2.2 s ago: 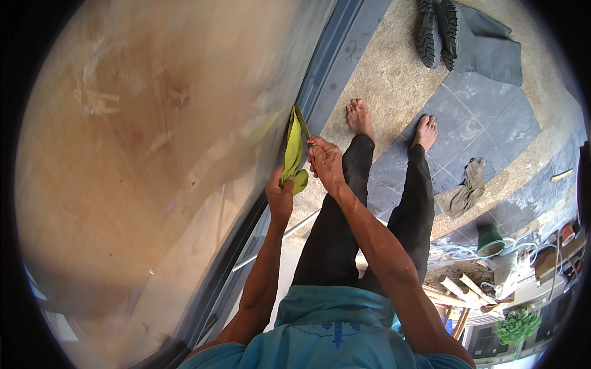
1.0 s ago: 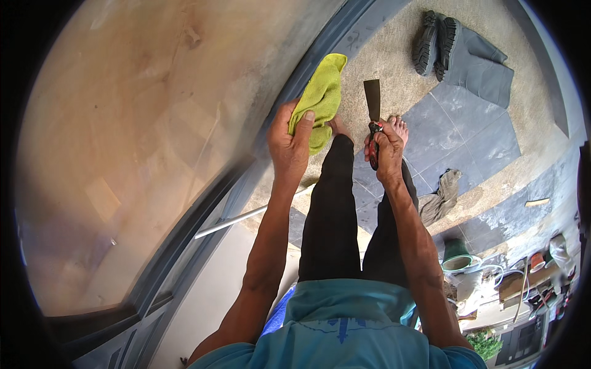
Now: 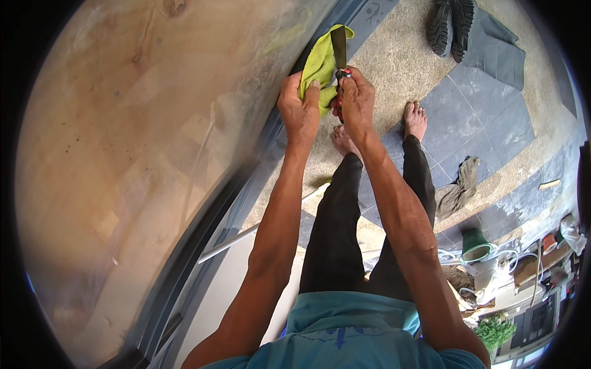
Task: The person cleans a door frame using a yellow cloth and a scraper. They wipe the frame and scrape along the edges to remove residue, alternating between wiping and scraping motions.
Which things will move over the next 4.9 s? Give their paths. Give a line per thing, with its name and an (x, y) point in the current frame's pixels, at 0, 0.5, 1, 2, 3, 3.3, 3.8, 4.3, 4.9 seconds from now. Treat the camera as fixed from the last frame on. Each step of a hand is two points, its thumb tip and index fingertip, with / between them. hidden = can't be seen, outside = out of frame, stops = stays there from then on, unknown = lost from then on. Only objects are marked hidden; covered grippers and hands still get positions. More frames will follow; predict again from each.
yellow cloth: (319, 66) (298, 112) (316, 113) (307, 88) (282, 141) (272, 159) (307, 118) (298, 106) (302, 119)
scraper with red and black handle: (342, 70) (315, 113) (350, 115) (339, 67) (303, 118) (293, 140) (353, 120) (339, 96) (335, 100)
left hand: (314, 82)/(311, 74) (294, 133)/(293, 125) (305, 127)/(305, 107) (297, 99)/(297, 89) (273, 154)/(272, 145) (267, 170)/(266, 160) (294, 140)/(293, 127) (289, 115)/(288, 106) (295, 132)/(295, 121)
right hand: (345, 79)/(334, 73) (318, 124)/(310, 115) (351, 128)/(346, 109) (358, 91)/(338, 64) (323, 136)/(304, 117) (314, 153)/(294, 136) (356, 147)/(354, 116) (355, 121)/(339, 96) (349, 126)/(336, 102)

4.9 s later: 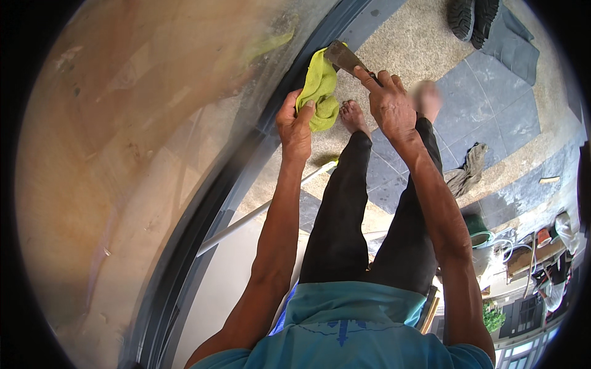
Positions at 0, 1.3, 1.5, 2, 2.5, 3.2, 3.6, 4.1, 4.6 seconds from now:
yellow cloth: (319, 87) (293, 117) (285, 128) (283, 145) (324, 160) (302, 104) (288, 102) (286, 116) (283, 116)
scraper with red and black handle: (357, 68) (319, 103) (309, 116) (317, 136) (367, 149) (361, 126) (323, 94) (319, 103) (307, 101)
left hand: (311, 101)/(311, 89) (286, 123)/(284, 114) (276, 132)/(275, 124) (279, 148)/(276, 141) (311, 159)/(316, 150) (304, 117)/(292, 102) (287, 107)/(278, 98) (285, 125)/(279, 115) (284, 127)/(278, 117)
right hand: (371, 99)/(359, 70) (337, 119)/(321, 100) (326, 130)/(312, 113) (334, 148)/(317, 133) (373, 164)/(364, 146) (366, 147)/(361, 118) (338, 116)/(321, 97) (342, 120)/(318, 103) (325, 120)/(307, 102)

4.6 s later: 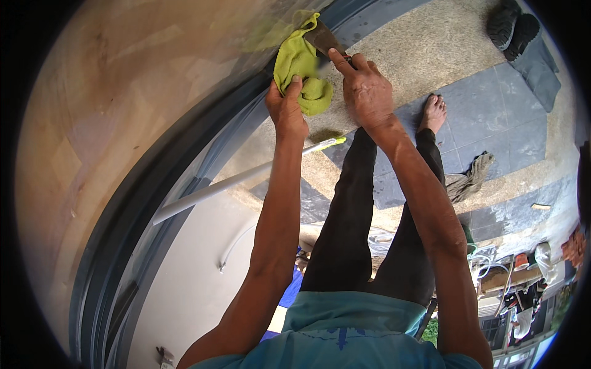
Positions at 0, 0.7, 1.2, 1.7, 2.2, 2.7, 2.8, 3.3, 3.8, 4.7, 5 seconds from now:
yellow cloth: (299, 65) (286, 98) (269, 102) (251, 125) (202, 187) (205, 191) (218, 174) (275, 117) (272, 106) (279, 103) (278, 103)
scraper with red and black handle: (334, 52) (299, 86) (287, 88) (268, 105) (221, 156) (218, 162) (231, 147) (283, 96) (284, 91) (292, 99) (291, 102)
left hand: (298, 75)/(292, 66) (288, 105)/(282, 96) (274, 108)/(266, 97) (251, 135)/(240, 122) (197, 208)/(183, 182) (198, 209)/(185, 185) (214, 185)/(201, 165) (267, 118)/(261, 108) (270, 111)/(266, 104) (285, 114)/(279, 97) (283, 114)/(277, 97)
right hand: (349, 79)/(334, 53) (322, 105)/(301, 83) (309, 98)/(286, 88) (297, 115)/(265, 104) (255, 172)/(224, 154) (254, 175)/(221, 159) (264, 158)/(233, 142) (297, 104)/(279, 91) (297, 97)/(285, 88) (301, 106)/(284, 93) (301, 111)/(284, 96)

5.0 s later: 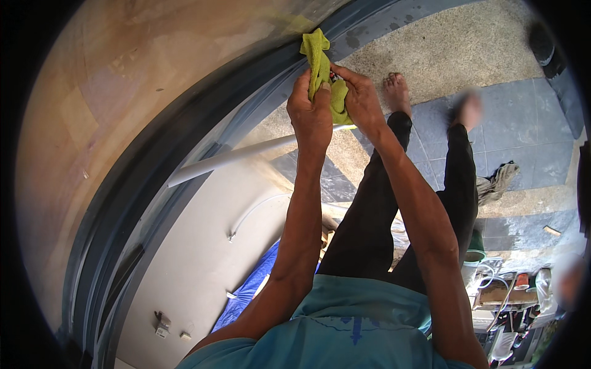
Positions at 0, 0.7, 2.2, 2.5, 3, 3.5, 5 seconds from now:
yellow cloth: (320, 72) (320, 67) (322, 60) (331, 61) (324, 59) (332, 61) (335, 63)
scraper with red and black handle: (332, 74) (334, 74) (339, 76) (345, 74) (338, 75) (347, 77) (350, 80)
left hand: (325, 84)/(319, 66) (325, 85)/(318, 68) (332, 86)/(326, 63) (339, 82)/(332, 58) (330, 86)/(324, 64) (339, 86)/(334, 61) (345, 89)/(337, 67)
right hand: (341, 85)/(325, 66) (341, 83)/(328, 62) (344, 80)/(332, 66) (345, 74)/(333, 68) (341, 82)/(336, 63) (346, 77)/(335, 67) (347, 85)/(336, 78)

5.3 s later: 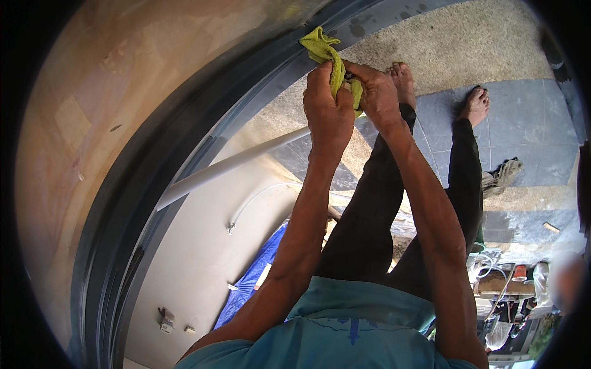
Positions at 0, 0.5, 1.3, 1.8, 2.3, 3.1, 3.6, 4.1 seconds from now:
yellow cloth: (331, 62) (332, 66) (290, 131) (309, 108) (330, 68) (334, 58) (349, 48) (337, 50)
scraper with red and black handle: (347, 74) (346, 68) (296, 107) (320, 85) (344, 73) (348, 75) hidden hidden
left hand: (343, 85)/(331, 62) (341, 88)/(332, 63) (310, 159)/(281, 127) (324, 138)/(302, 107) (344, 95)/(332, 68) (341, 89)/(333, 63) (355, 89)/(354, 59) (342, 87)/(339, 59)
right hand: (348, 79)/(338, 62) (355, 75)/(341, 57) (323, 126)/(297, 101) (337, 97)/(319, 77) (348, 82)/(337, 62) (341, 85)/(333, 70) (347, 83)/(342, 72) (334, 83)/(328, 74)

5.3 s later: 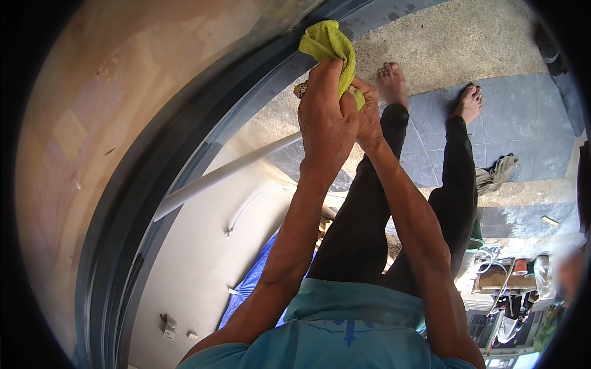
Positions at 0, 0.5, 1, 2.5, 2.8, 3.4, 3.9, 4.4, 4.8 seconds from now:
yellow cloth: (334, 52) (318, 44) (322, 58) (363, 43) (350, 47) (346, 48) (369, 33) (324, 52) (321, 42)
scraper with red and black handle: hidden hidden (337, 60) (371, 22) (357, 30) (354, 32) (386, 19) (342, 64) hidden
left hand: (346, 90)/(338, 61) (329, 79)/(321, 52) (334, 72)/(324, 58) (379, 56)/(368, 39) (360, 66)/(352, 51) (355, 67)/(348, 50) (377, 61)/(371, 41) (337, 82)/(327, 56) (344, 80)/(333, 52)
right hand: (334, 86)/(327, 78) (318, 80)/(310, 73) (346, 64)/(330, 44) (394, 51)/(379, 20) (380, 58)/(365, 29) (379, 56)/(361, 26) (404, 50)/(391, 16) (341, 71)/(329, 58) (336, 75)/(327, 64)

